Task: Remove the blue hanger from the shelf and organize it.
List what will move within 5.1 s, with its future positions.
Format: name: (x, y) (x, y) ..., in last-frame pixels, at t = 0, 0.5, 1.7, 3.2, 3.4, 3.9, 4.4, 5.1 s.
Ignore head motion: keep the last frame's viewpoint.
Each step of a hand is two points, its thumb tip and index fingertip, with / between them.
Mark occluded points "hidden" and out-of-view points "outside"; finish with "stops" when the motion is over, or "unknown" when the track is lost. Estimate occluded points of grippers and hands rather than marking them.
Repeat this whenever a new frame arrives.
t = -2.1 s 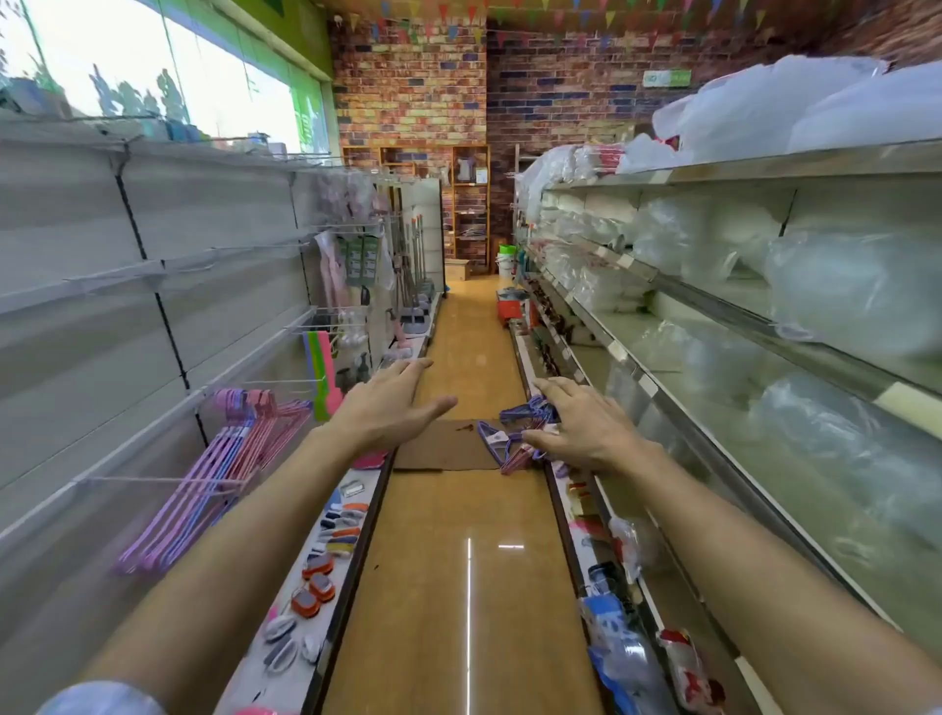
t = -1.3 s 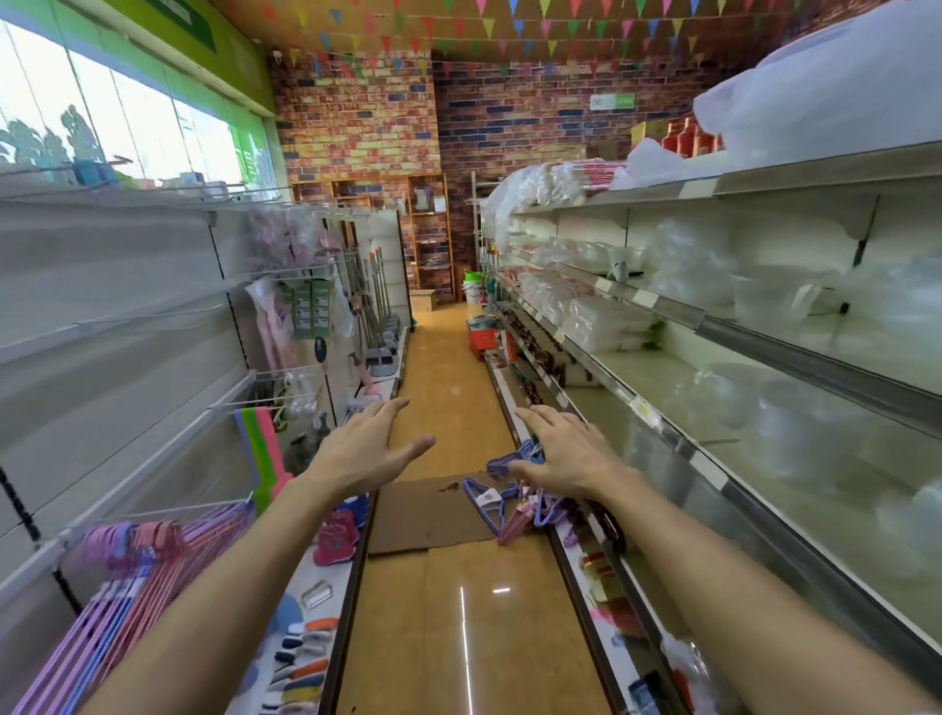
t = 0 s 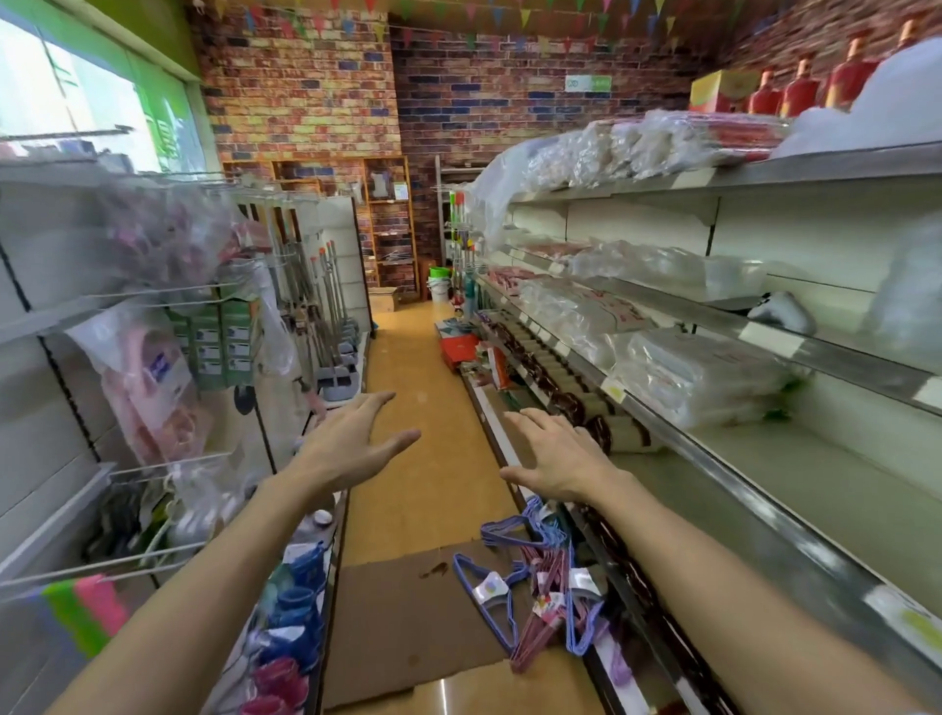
blue hanger bundle with label: (490, 591) (490, 591) (490, 591) (490, 591) (490, 591) (489, 591) (481, 586) (467, 576)
left hand: (420, 428)/(393, 385) (436, 383)/(421, 355) (430, 378)/(423, 370) (459, 541)/(457, 531) (457, 561)/(458, 553) (456, 591)/(458, 584) (452, 599)/(454, 592) (445, 589)/(447, 585)
right hand: (499, 467)/(508, 407) (491, 407)/(501, 368) (468, 401)/(478, 383) (496, 550)/(503, 536) (499, 569)/(504, 558) (502, 621)/(508, 617) (495, 619)/(495, 621) (483, 604)/(486, 603)

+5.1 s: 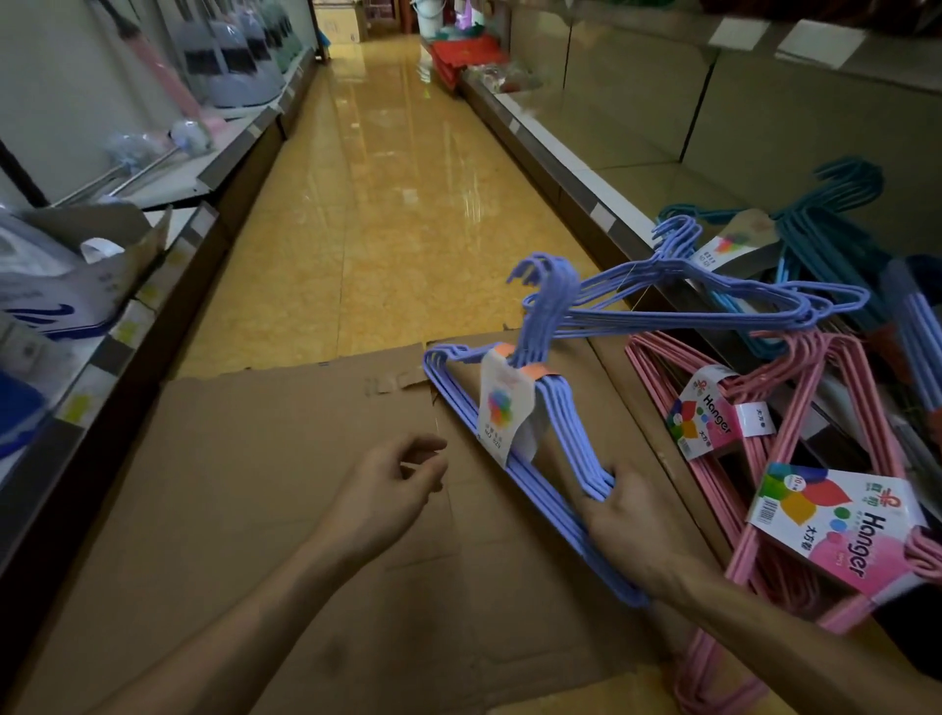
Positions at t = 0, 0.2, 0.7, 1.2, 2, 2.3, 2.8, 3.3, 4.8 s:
blue hanger bundle with label: (518, 410) (488, 420) (452, 423) (360, 442) (137, 490) (96, 509) (93, 518) (94, 505) (94, 505)
left hand: (441, 454)/(449, 440) (449, 414)/(432, 381) (461, 282)/(455, 283) (351, 291)/(351, 311) (47, 379)/outside outside outside (131, 394)/(133, 358) (539, 188)/(548, 169)
right hand: (577, 500)/(587, 497) (557, 523)/(564, 488) (511, 523)/(527, 491) (377, 628)/(374, 564) (119, 668)/(122, 615) (44, 696)/(59, 643) (7, 712)/(50, 654) (239, 568)/(246, 559) (685, 343)/(679, 350)

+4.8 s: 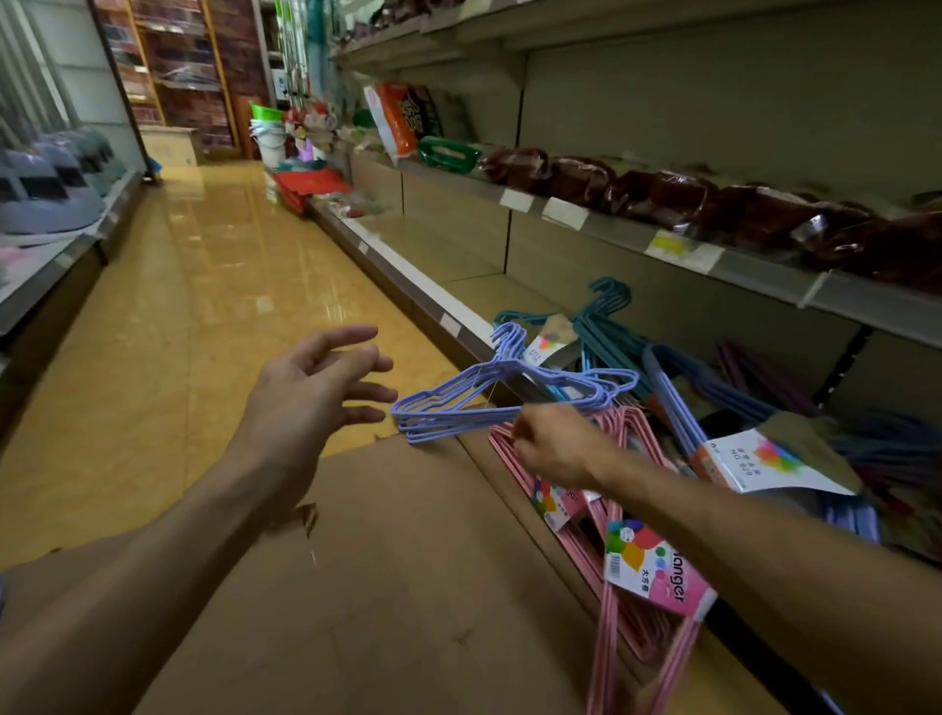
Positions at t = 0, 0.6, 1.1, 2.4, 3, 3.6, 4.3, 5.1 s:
blue hanger bundle without label: (503, 391) (510, 385) (509, 384) (420, 365) (273, 445) (253, 550) (234, 581) outside
left hand: (373, 348)/(379, 330) (434, 314)/(443, 311) (444, 330)/(453, 329) (388, 295)/(359, 299) (260, 279)/(251, 303) (247, 429)/(260, 424) (255, 483)/(273, 468) outside/(25, 546)
right hand: (519, 438)/(517, 444) (556, 387)/(570, 362) (565, 388)/(564, 375) (511, 366)/(489, 355) (385, 458)/(365, 436) (302, 647)/(308, 576) (254, 596)/(257, 616) outside

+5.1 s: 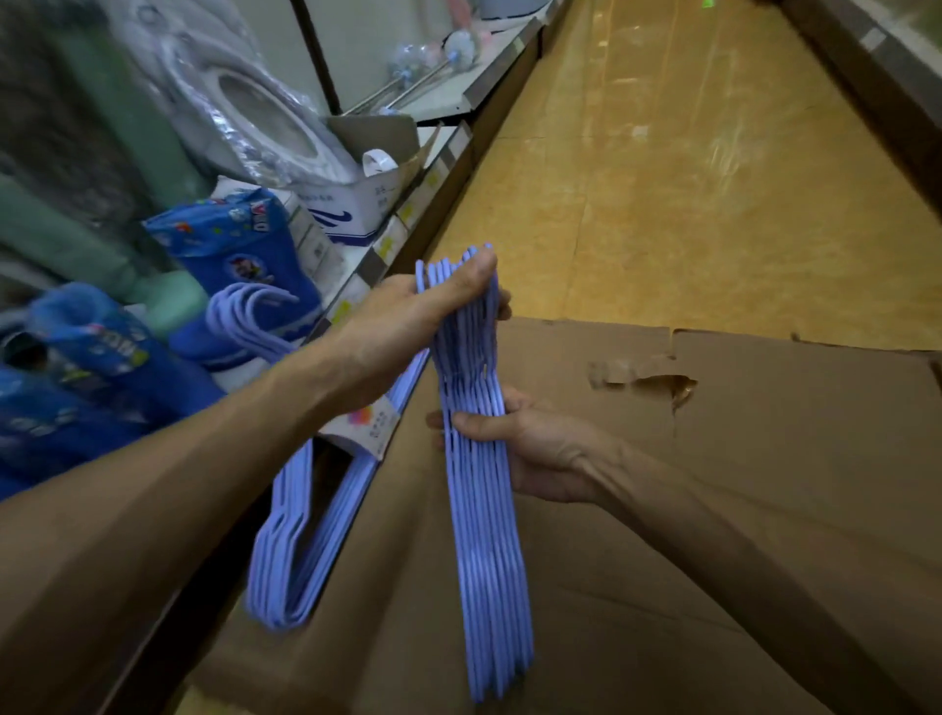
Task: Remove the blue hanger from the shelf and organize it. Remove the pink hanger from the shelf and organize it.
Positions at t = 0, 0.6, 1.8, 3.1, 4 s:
blue hanger bundle without label: (475, 442) (338, 436) hidden hidden hidden
left hand: (490, 262)/(504, 304) (327, 292)/(336, 270) (802, 319)/(814, 306) unknown
right hand: (451, 424)/(439, 402) (338, 406)/(341, 398) (796, 505)/(783, 514) unknown

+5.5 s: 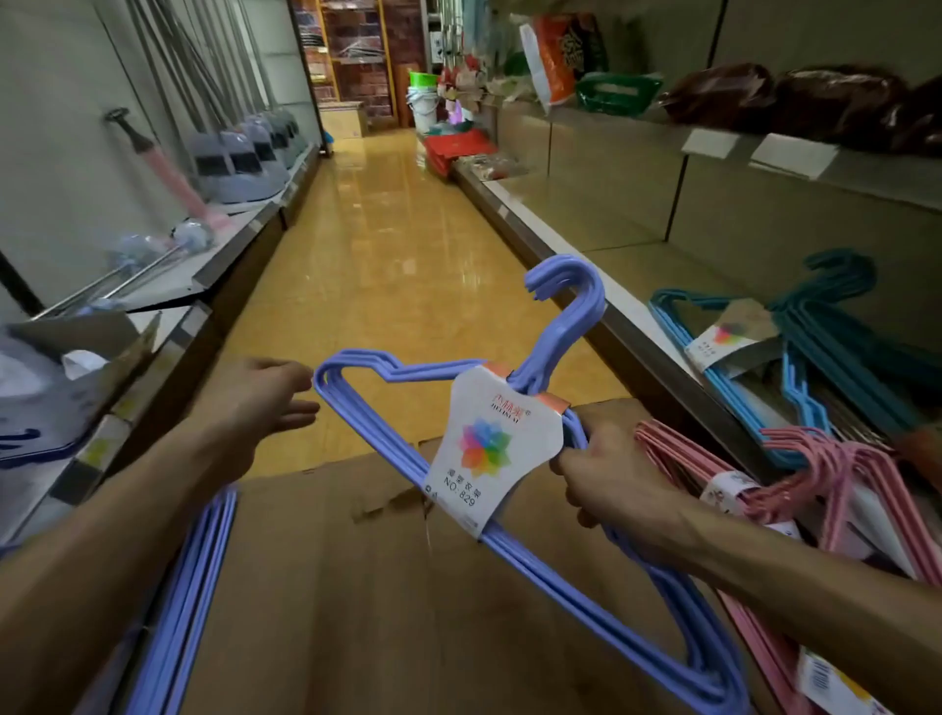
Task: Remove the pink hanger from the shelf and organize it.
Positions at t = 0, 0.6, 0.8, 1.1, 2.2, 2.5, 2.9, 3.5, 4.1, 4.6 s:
blue hanger bundle with label: (497, 457) (438, 509) (423, 519) (409, 530) (192, 610) (136, 635) (84, 655) (97, 653) (179, 627) (179, 627)
left hand: (310, 374)/(309, 374) (431, 312)/(458, 369) (463, 296)/(476, 341) (446, 344)/(443, 367) (224, 411)/(255, 445) (121, 445)/(113, 519) (34, 484)/(34, 519) (86, 494)/(89, 505) (298, 414)/(306, 420) (458, 380)/(471, 375)
right hand: (559, 455)/(536, 449) (486, 492)/(493, 479) (462, 497)/(483, 478) (428, 552)/(460, 492) (202, 704)/(209, 675) outside/(133, 701) outside outside (335, 607)/(347, 587) (560, 509)/(547, 501)

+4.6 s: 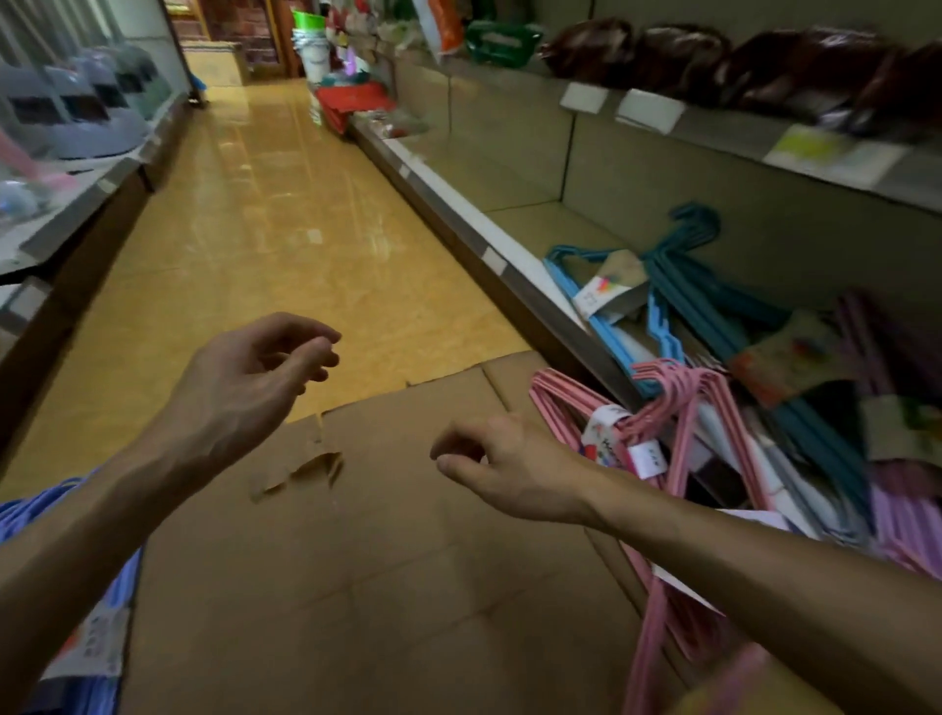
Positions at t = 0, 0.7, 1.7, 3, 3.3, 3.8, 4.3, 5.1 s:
pink hanger bundle with label: (706, 553) (706, 553) (725, 553) (383, 356) (338, 382) (252, 438) (159, 553) (61, 650)
left hand: (324, 336)/(340, 330) (518, 407)/(531, 405) (696, 557)/(698, 550) (322, 373)/(345, 413) (281, 391)/(306, 431) (216, 500)/(232, 472) (138, 662)/(148, 615) outside
right hand: (439, 452)/(431, 447) (771, 392)/(768, 384) (748, 434)/(746, 413) (532, 308)/(511, 335) (449, 356)/(465, 346) (360, 394)/(375, 394) (212, 464)/(232, 459) (10, 537)/(31, 528)

